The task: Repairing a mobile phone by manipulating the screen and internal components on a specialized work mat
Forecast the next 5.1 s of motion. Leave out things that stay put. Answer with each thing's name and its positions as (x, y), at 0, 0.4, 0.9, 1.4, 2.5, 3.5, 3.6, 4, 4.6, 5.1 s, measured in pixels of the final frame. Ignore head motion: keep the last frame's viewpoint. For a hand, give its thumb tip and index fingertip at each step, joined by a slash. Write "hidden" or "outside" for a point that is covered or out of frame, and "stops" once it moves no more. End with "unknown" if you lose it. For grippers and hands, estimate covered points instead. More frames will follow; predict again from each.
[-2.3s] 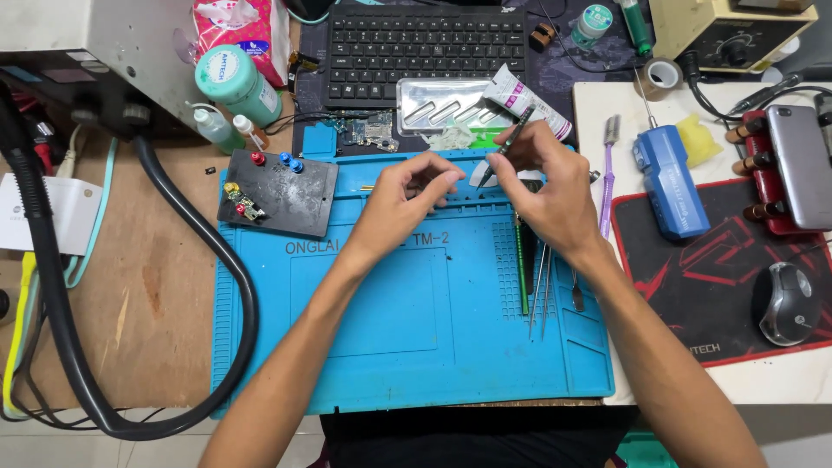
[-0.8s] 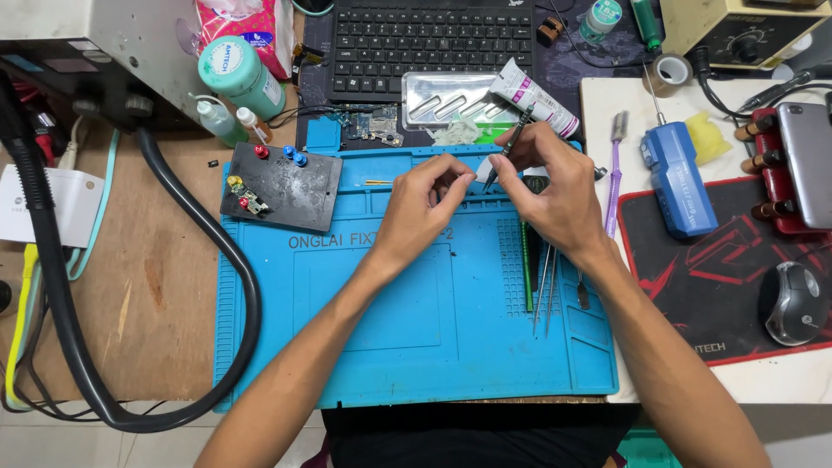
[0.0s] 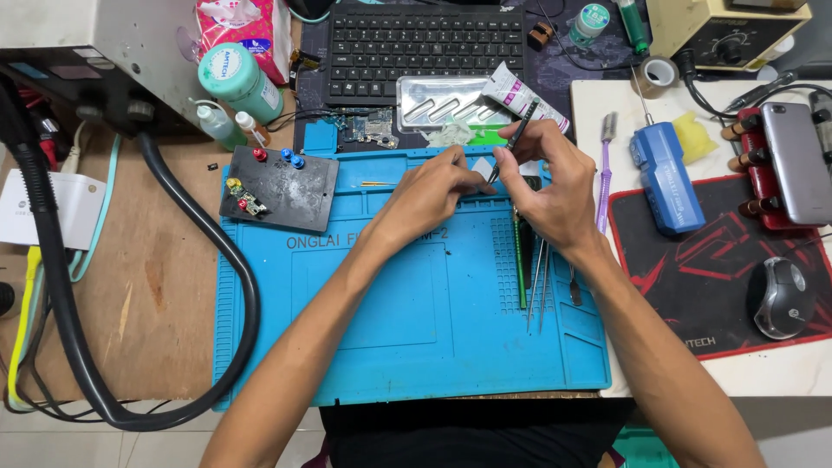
dark metal tweezers: (514, 140) (552, 126) (559, 126) (553, 129) (547, 131) (535, 138) (535, 138) (522, 145) (518, 148) (530, 134)
left hand: (463, 183)/(486, 185) (475, 177)/(486, 187) (476, 181)/(475, 188) (456, 172)/(468, 163) (467, 199)/(464, 198) (475, 178)/(473, 165) (486, 216)/(488, 207) (484, 188)/(490, 183) (469, 177)/(480, 172) (468, 175)/(478, 170)
right hand: (499, 150)/(507, 140) (535, 131)/(546, 121) (543, 128)/(555, 120) (535, 133)/(546, 123) (530, 137)/(543, 128) (523, 143)/(533, 133) (521, 145)/(532, 135) (509, 149)/(519, 140) (503, 153)/(512, 142) (519, 140)/(520, 128)

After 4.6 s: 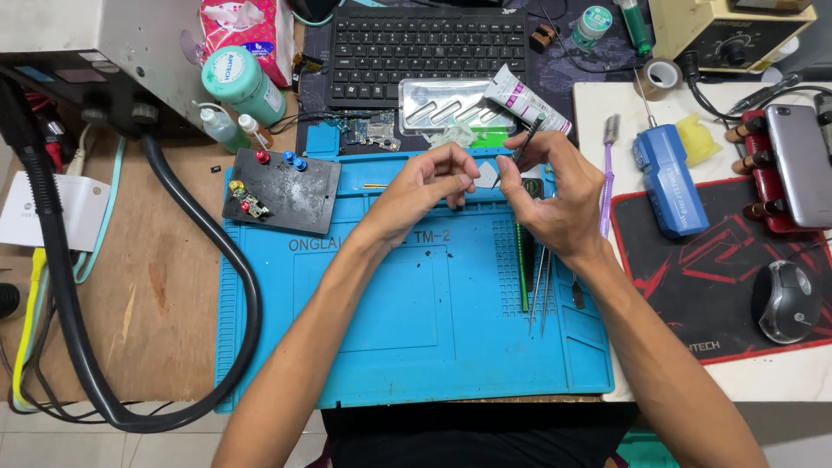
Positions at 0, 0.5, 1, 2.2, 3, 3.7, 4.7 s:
dark metal tweezers: (519, 152) (531, 139) (518, 137) (530, 130) (523, 136) (539, 127) (542, 128)
left hand: (470, 181)/(481, 176) (469, 179)/(479, 174) (488, 177)/(493, 153) (485, 180)/(486, 186) (483, 170)/(476, 195) (487, 173)/(486, 186) (485, 175)/(479, 192)
right hand: (504, 157)/(513, 146) (520, 144)/(521, 133) (509, 148)/(504, 123) (526, 137)/(520, 111) (525, 136)/(521, 112) (531, 127)/(532, 107) (535, 124)/(537, 110)

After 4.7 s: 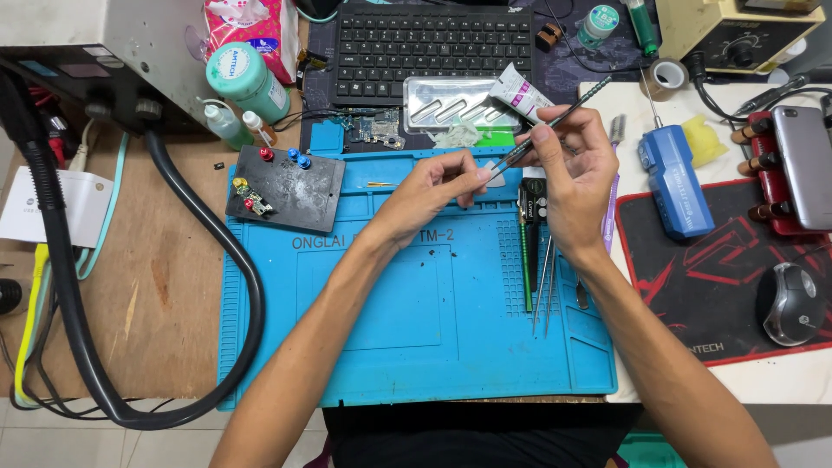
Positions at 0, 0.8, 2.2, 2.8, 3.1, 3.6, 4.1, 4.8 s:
dark metal tweezers: (547, 127) (546, 127) (492, 178) (498, 189) stops
left hand: (490, 174)/(484, 192) (493, 182)/(492, 185) (485, 173)/(498, 162) (624, 255)/(632, 255) (807, 283)/(800, 286) outside outside outside/(827, 244)
right hand: (541, 123)/(543, 110) (540, 125)/(541, 112) (497, 172)/(494, 147) (639, 256)/(641, 254) outside outside outside outside

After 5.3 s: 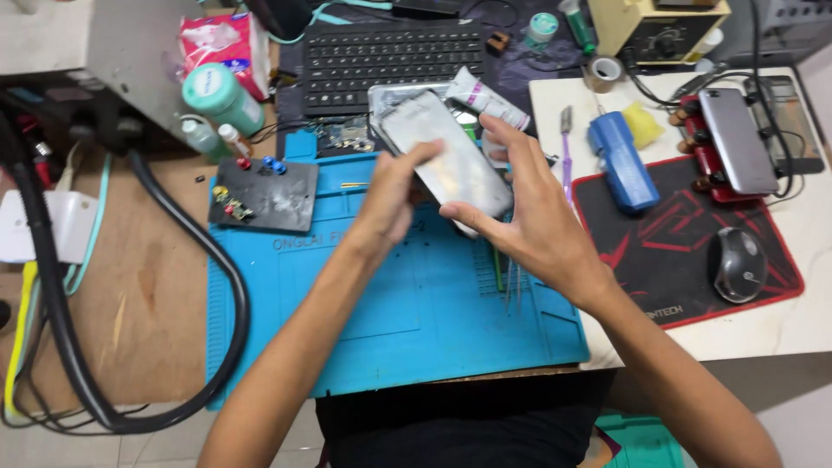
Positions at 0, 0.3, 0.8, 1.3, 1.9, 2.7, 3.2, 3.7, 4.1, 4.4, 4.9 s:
disassembled phone with silver inner frame: (443, 156) (365, 151) (388, 170) (439, 166) (531, 132) (443, 144) (436, 151) (427, 165) (401, 163) (409, 176) (413, 175)
yellow rectangular sponge: hidden outside outside outside outside outside (560, 9) (543, 8) (547, 1) (550, 16) (544, 11)
left hand: (443, 145)/(442, 137) (351, 132)/(339, 140) (380, 141)/(374, 144) (441, 139)/(441, 128) (558, 85)/(557, 98) (444, 113)/(451, 115) (438, 119)/(440, 109) (430, 134)/(427, 120) (398, 135)/(397, 122) (405, 145)/(407, 134) (416, 134)/(412, 127)
right hand: (445, 211)/(481, 121) (410, 273)/(406, 220) (504, 159)/(496, 151) (631, 48)/(657, 10) outside (647, 0)/outside outside (527, 28)/outside (535, 16)/outside (539, 27)/(550, 7) (548, 27)/outside

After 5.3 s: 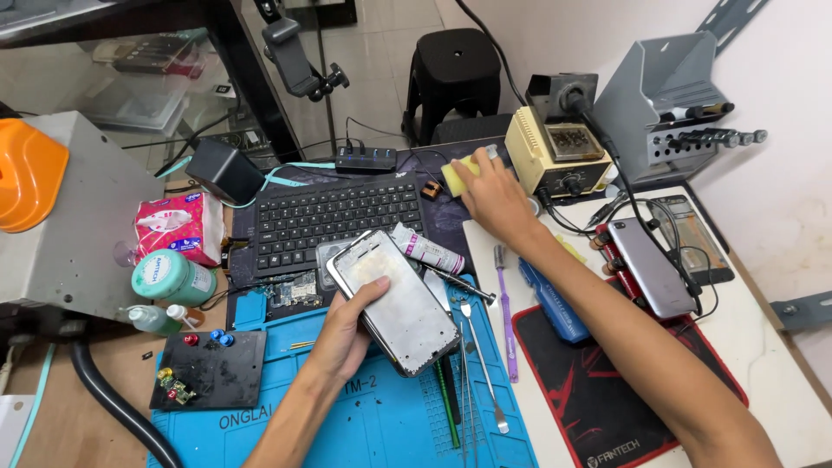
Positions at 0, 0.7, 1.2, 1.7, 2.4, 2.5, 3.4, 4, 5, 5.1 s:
disassembled phone with silver inner frame: (393, 302) (321, 309) (318, 309) (321, 304) (334, 256) (334, 248) (285, 268) (258, 288) (231, 299) (228, 302)
yellow rectangular sponge: (460, 175) (424, 312) outside (356, 417) (274, 445) outside (384, 367) outside (351, 338) (358, 300)
left hand: (390, 276)/(386, 264) (307, 292)/(306, 277) (305, 302)/(316, 287) (307, 297)/(314, 278) (319, 253)/(326, 236) (315, 246)/(320, 230) (267, 268)/(276, 249) (241, 282)/(246, 264) (210, 296)/(217, 265) (208, 300)/(213, 267)
right hand: (465, 194)/(455, 168) (428, 333)/(426, 306) outside (370, 443)/(370, 421) outside/(285, 451) outside (386, 384)/(396, 373) outside (358, 348)/(360, 343) (374, 312)/(371, 303)

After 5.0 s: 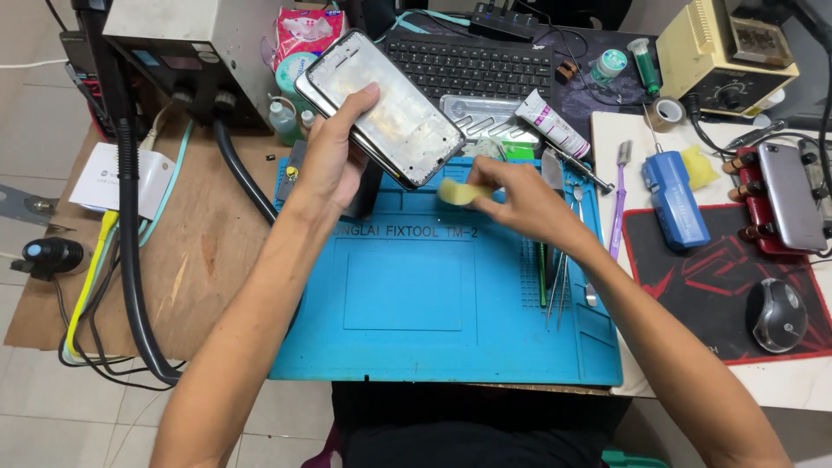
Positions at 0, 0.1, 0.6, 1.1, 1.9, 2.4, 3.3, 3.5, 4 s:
disassembled phone with silver inner frame: (381, 109) (378, 111) (380, 114) (372, 115) (373, 116) (371, 120) (378, 119) (382, 122) (402, 130)
yellow rectangular sponge: (464, 192) (480, 158) (490, 144) (482, 153) (471, 148) (463, 144) (453, 201) (444, 195) (484, 188)
left hand: (374, 92)/(370, 75) (373, 95)/(366, 76) (384, 83)/(370, 83) (370, 83)/(360, 85) (373, 87)/(362, 86) (371, 87)/(357, 84) (374, 87)/(361, 81) (380, 91)/(368, 85) (403, 100)/(391, 94)
right hand: (470, 202)/(475, 196) (494, 172)/(497, 160) (502, 151)/(502, 141) (500, 162)/(496, 148) (432, 170)/(428, 153) (463, 160)/(458, 142) (464, 210)/(446, 196) (459, 209)/(441, 189) (483, 194)/(492, 183)

